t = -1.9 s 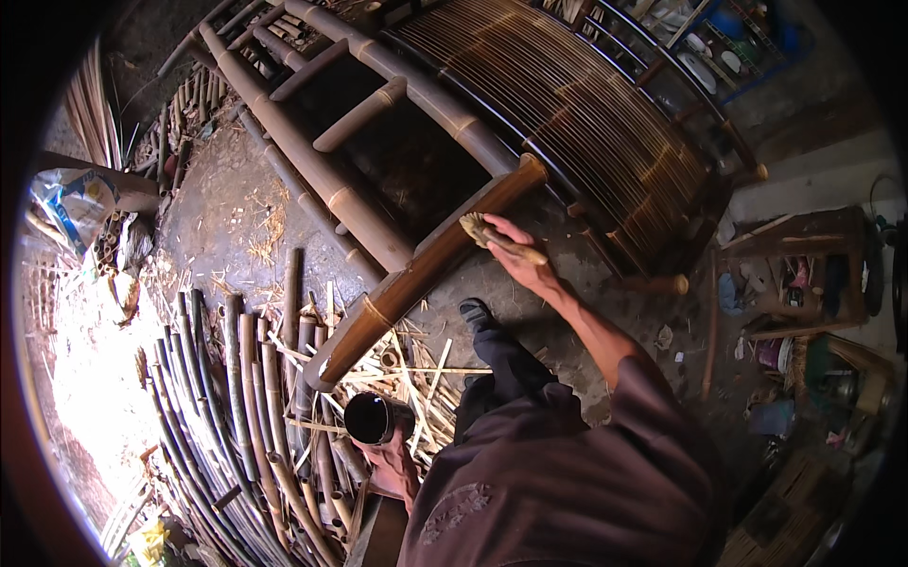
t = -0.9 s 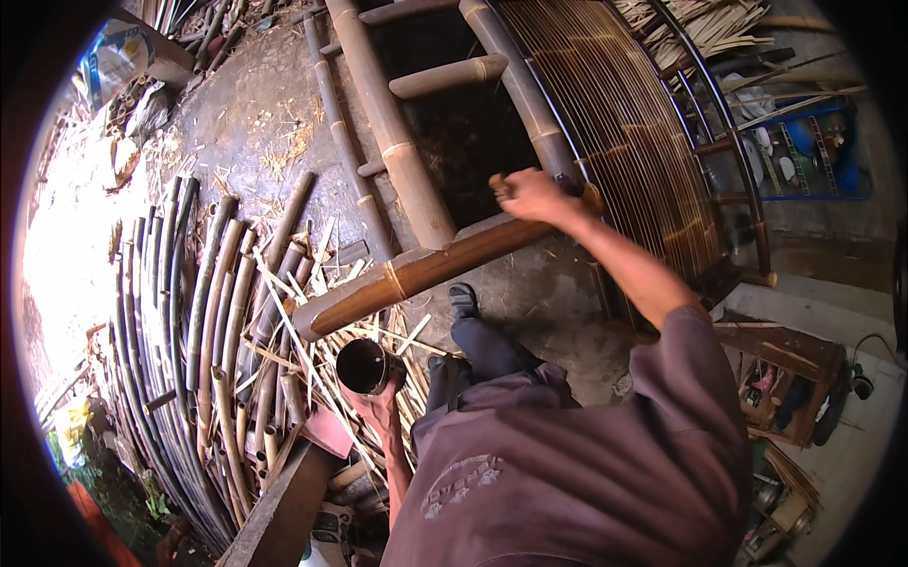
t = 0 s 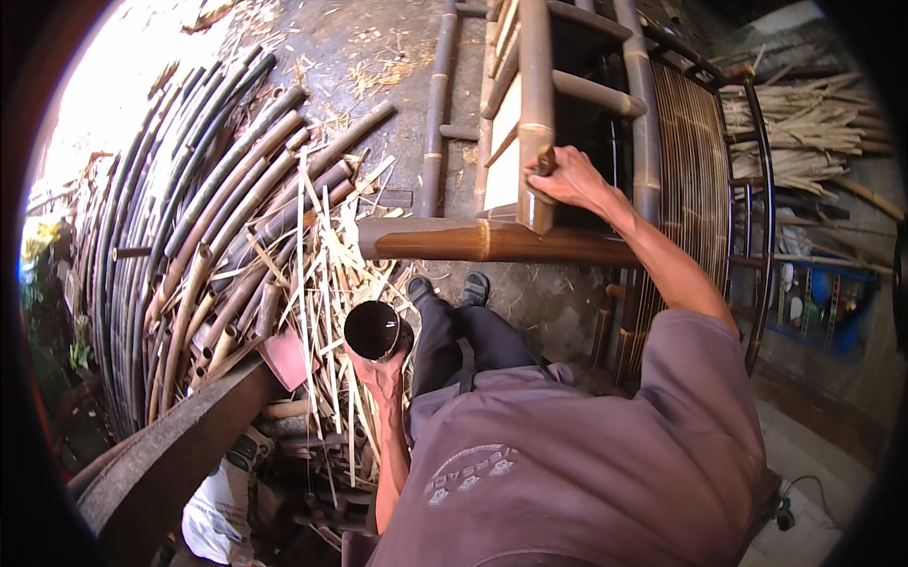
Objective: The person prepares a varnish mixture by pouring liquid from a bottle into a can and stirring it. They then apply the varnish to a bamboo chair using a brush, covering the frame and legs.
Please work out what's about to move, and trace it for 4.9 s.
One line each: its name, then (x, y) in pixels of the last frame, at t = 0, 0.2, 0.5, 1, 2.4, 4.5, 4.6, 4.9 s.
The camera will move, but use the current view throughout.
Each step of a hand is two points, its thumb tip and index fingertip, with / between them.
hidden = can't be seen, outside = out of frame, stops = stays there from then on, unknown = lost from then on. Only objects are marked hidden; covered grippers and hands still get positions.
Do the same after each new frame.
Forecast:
wooden-handled paintbrush: (543, 170) (477, 198) (488, 192) (413, 214) (560, 37) (598, 224) (618, 210) (630, 202)
dark open varnish can: (376, 332) (366, 334) (335, 320) (317, 320) (349, 334) hidden hidden (391, 337)
left hand: (406, 336)/(356, 320) (395, 342)/(347, 326) (364, 330)/(317, 314) (342, 326)/(301, 314) (370, 330)/(326, 342) unknown
right hand: (529, 187)/(533, 179) (469, 206)/(475, 200) (470, 185)/(472, 189) (395, 216)/(397, 216) (550, 38)/(543, 32) (601, 228)/(599, 223) (614, 218)/(610, 213) (629, 200)/(630, 198)

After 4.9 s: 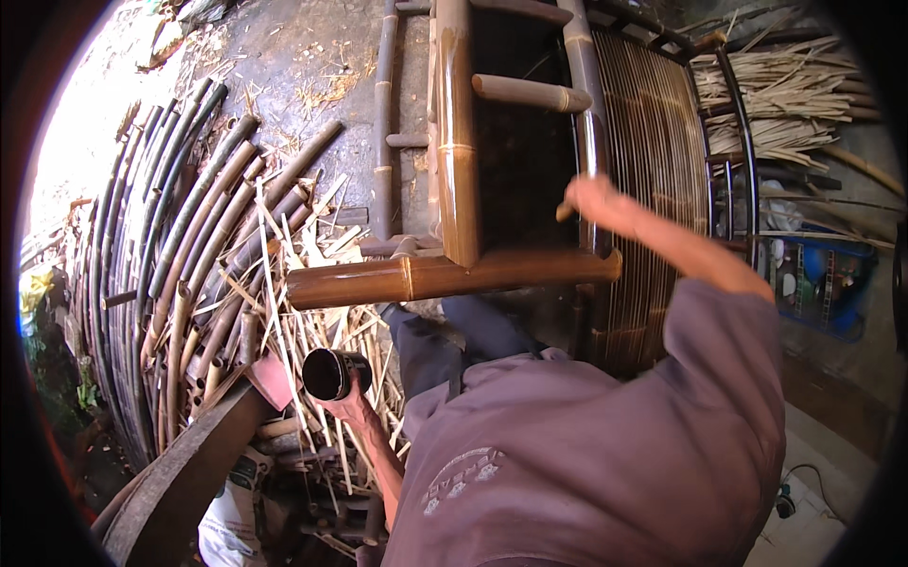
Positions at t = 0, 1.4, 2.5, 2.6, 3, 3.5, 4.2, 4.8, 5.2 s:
wooden-handled paintbrush: (573, 203) (491, 199) (608, 174) (611, 258) (593, 169) (554, 109) (492, 51) (540, 75) (565, 88)
dark open varnish can: (335, 374) (328, 365) (349, 373) (358, 373) (375, 369) (374, 377) stops
left hand: (354, 369)/(313, 376) (343, 360)/(304, 372) (363, 367)/(327, 379) (374, 366)/(337, 375) (391, 362)/(351, 374) (393, 371)/(350, 391) (387, 366)/(351, 385) stops
right hand: (572, 201)/(573, 198) (477, 199)/(478, 183) (604, 182)/(596, 168) (609, 270)/(599, 259) (587, 167)/(576, 160) (548, 101)/(543, 98) (487, 45)/(483, 50) (531, 76)/(531, 75) (556, 75)/(560, 74)

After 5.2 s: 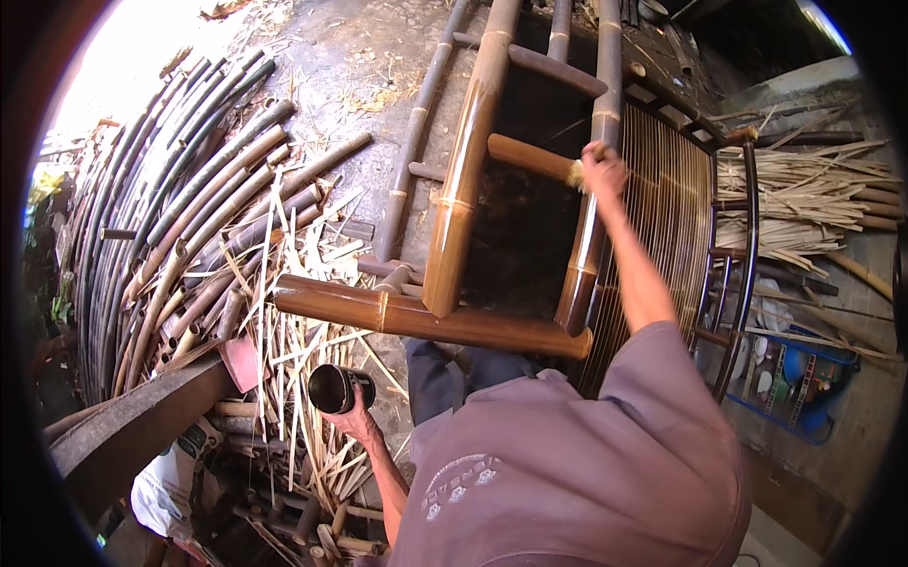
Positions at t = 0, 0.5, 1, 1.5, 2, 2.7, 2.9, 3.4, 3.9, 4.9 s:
wooden-handled paintbrush: (589, 164) (455, 276) (447, 269) (529, 339) (532, 351) (460, 347) (297, 316) (557, 357) (573, 355) (455, 481)
dark open varnish can: (339, 390) (338, 389) (330, 388) (307, 382) (287, 381) (270, 400) (265, 396) (266, 396) (279, 394) (375, 419)
left hand: (357, 385)/(320, 398) (358, 385)/(320, 392) (354, 388)/(313, 393) (327, 385)/(290, 377) (303, 382)/(271, 365) (286, 399)/(254, 383) (283, 400)/(252, 384) (282, 396)/(256, 374) (290, 396)/(257, 368) (380, 425)/(374, 390)
right hand: (584, 151)/(588, 150) (457, 287)/(441, 273) (434, 274)/(430, 272) (520, 333)/(519, 325) (526, 347)/(536, 331) (448, 346)/(445, 341) (286, 322)/(284, 311) (556, 352)/(557, 344) (573, 351)/(575, 342) (461, 482)/(461, 477)

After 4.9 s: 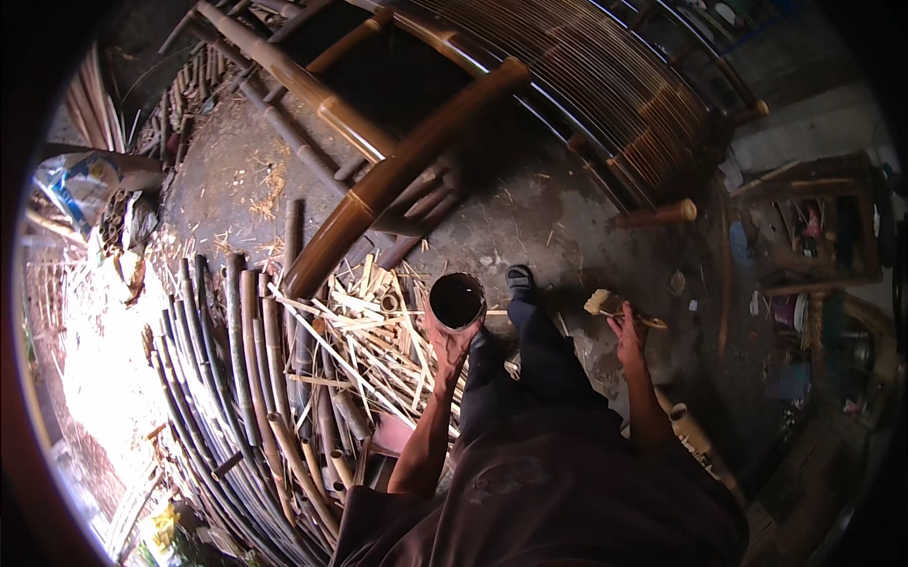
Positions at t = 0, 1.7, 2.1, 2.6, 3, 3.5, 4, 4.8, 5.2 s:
wooden-handled paintbrush: (621, 312) (576, 256) (574, 235) (556, 240) (544, 239) (545, 240) (555, 241) (470, 165) (470, 184)
dark open varnish can: (457, 302) (539, 245) stops
left hand: (482, 315)/(443, 293) (537, 260)/(522, 238) (404, 232)/(377, 242) (381, 214)/(355, 207) (377, 218)/(351, 209) (375, 218)/(353, 212) (385, 217)/(356, 217) stops
right hand: (624, 304)/(622, 304) (584, 261)/(590, 250) (573, 234)/(579, 225) (551, 239)/(552, 232) (538, 239)/(540, 233) (539, 241)/(541, 233) (557, 235)/(558, 229) (466, 156)/(467, 148) (470, 178)/(469, 171)

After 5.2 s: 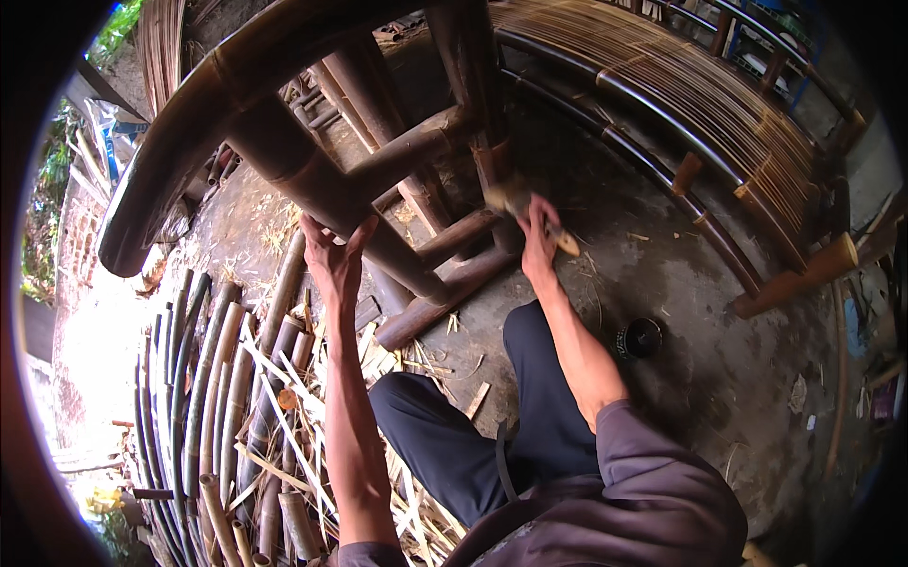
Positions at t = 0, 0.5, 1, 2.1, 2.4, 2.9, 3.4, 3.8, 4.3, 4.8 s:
wooden-handled paintbrush: (536, 217) (523, 265) (507, 267) (471, 139) (460, 111) (445, 50) (598, 20) (543, 14) (445, 83) (418, 90)
left hand: (371, 218)/(324, 201) (368, 227)/(317, 200) (370, 224)/(320, 200) (371, 220)/(328, 208) (370, 219)/(323, 205) (363, 220)/(318, 208) (364, 226)/(318, 209) (368, 226)/(324, 210) (214, 274)/(193, 264) (268, 339)/(260, 323)
right hand: (536, 203)/(535, 197) (525, 252)/(523, 249) (502, 274)/(494, 262) (470, 140)/(455, 138) (464, 119)/(444, 115) (429, 49)/(423, 49) (588, 1)/outside outside (450, 65)/(458, 63) (384, 75)/(394, 66)

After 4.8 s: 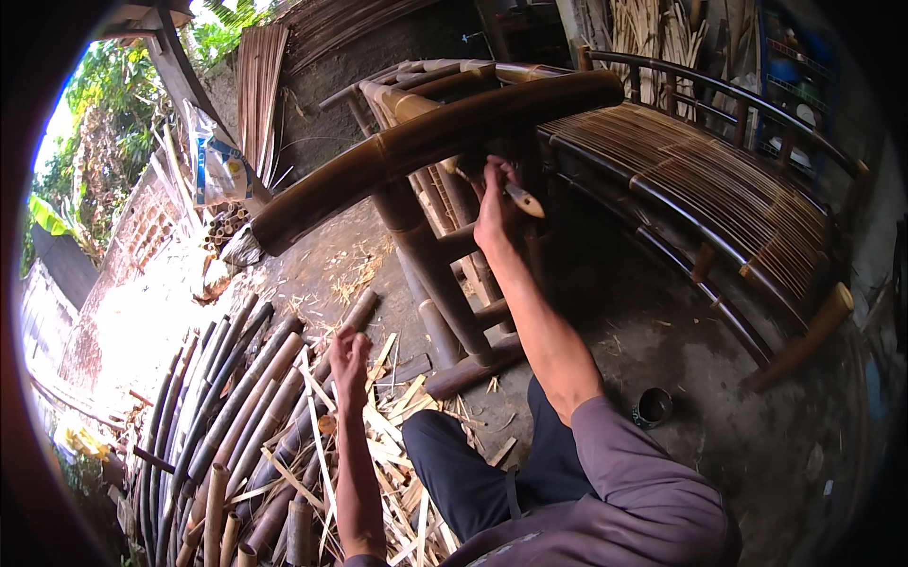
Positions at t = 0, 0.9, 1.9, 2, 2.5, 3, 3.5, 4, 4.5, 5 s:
wooden-handled paintbrush: (505, 184) (467, 200) (505, 216) (494, 233) (546, 268) (502, 278) (483, 201) (478, 242) (373, 235) (319, 282)
left hand: (360, 338)/(353, 328) (453, 408)/(446, 398) (427, 441)/(421, 432) (427, 434)/(420, 426) (435, 391)/(427, 381) (411, 490)/(406, 486) (419, 465)/(414, 459) (432, 436)/(421, 427) (460, 428)/(446, 418) (460, 430)/(444, 420)
right hand: (484, 170)/(490, 164) (460, 219)/(456, 213) (514, 226)/(505, 210) (507, 221)/(497, 207) (547, 258)/(555, 254) (509, 269)/(499, 261) (461, 199)/(466, 188) (470, 230)/(466, 228) (375, 246)/(363, 209) (323, 293)/(306, 292)

